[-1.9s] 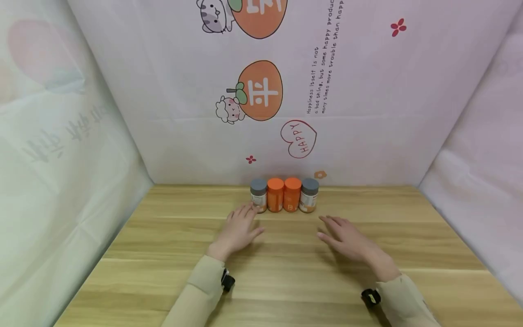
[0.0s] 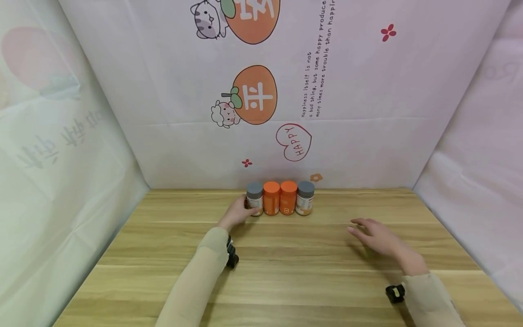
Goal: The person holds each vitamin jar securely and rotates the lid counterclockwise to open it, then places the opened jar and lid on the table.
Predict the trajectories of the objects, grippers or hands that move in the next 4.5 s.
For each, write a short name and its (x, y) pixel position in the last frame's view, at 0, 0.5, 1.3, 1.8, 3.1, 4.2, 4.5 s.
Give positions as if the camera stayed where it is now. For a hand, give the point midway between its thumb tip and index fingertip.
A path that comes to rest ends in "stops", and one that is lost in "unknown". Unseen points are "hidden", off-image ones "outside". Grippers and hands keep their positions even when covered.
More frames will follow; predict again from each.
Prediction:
gray vitamin jar with white label: (255, 203) (254, 203) (254, 204) (251, 207) (258, 216) (270, 227) (273, 230)
gray jar lid with orange interior: (254, 189) (254, 189) (253, 189) (252, 191) (266, 201) (282, 214) (284, 218)
left hand: (261, 203) (261, 202) (261, 202) (258, 207) (266, 217) (278, 230) (282, 231)
right hand: (356, 224) (361, 224) (359, 225) (350, 226) (320, 223) (301, 220) (298, 218)

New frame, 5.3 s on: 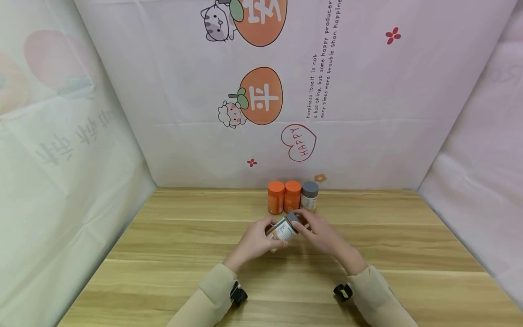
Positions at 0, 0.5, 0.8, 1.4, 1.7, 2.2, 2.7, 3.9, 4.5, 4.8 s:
gray jar lid with orange interior: (294, 221) (298, 225) (298, 226) stops

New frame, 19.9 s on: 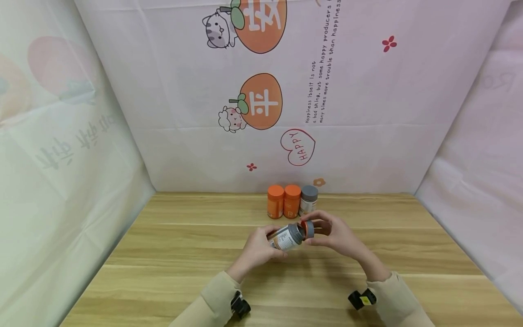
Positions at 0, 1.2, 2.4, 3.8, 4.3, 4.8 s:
gray vitamin jar with white label: (285, 239) (277, 231) (258, 225) (247, 222) (245, 219) (241, 216)
gray jar lid with orange interior: (307, 230) (311, 226) (322, 225) (336, 224) (340, 222) (347, 220)
left hand: (292, 242) (284, 237) (266, 229) (256, 224) (253, 220) (249, 216)
right hand: (309, 230) (315, 224) (323, 225) (339, 223) (343, 221) (348, 219)

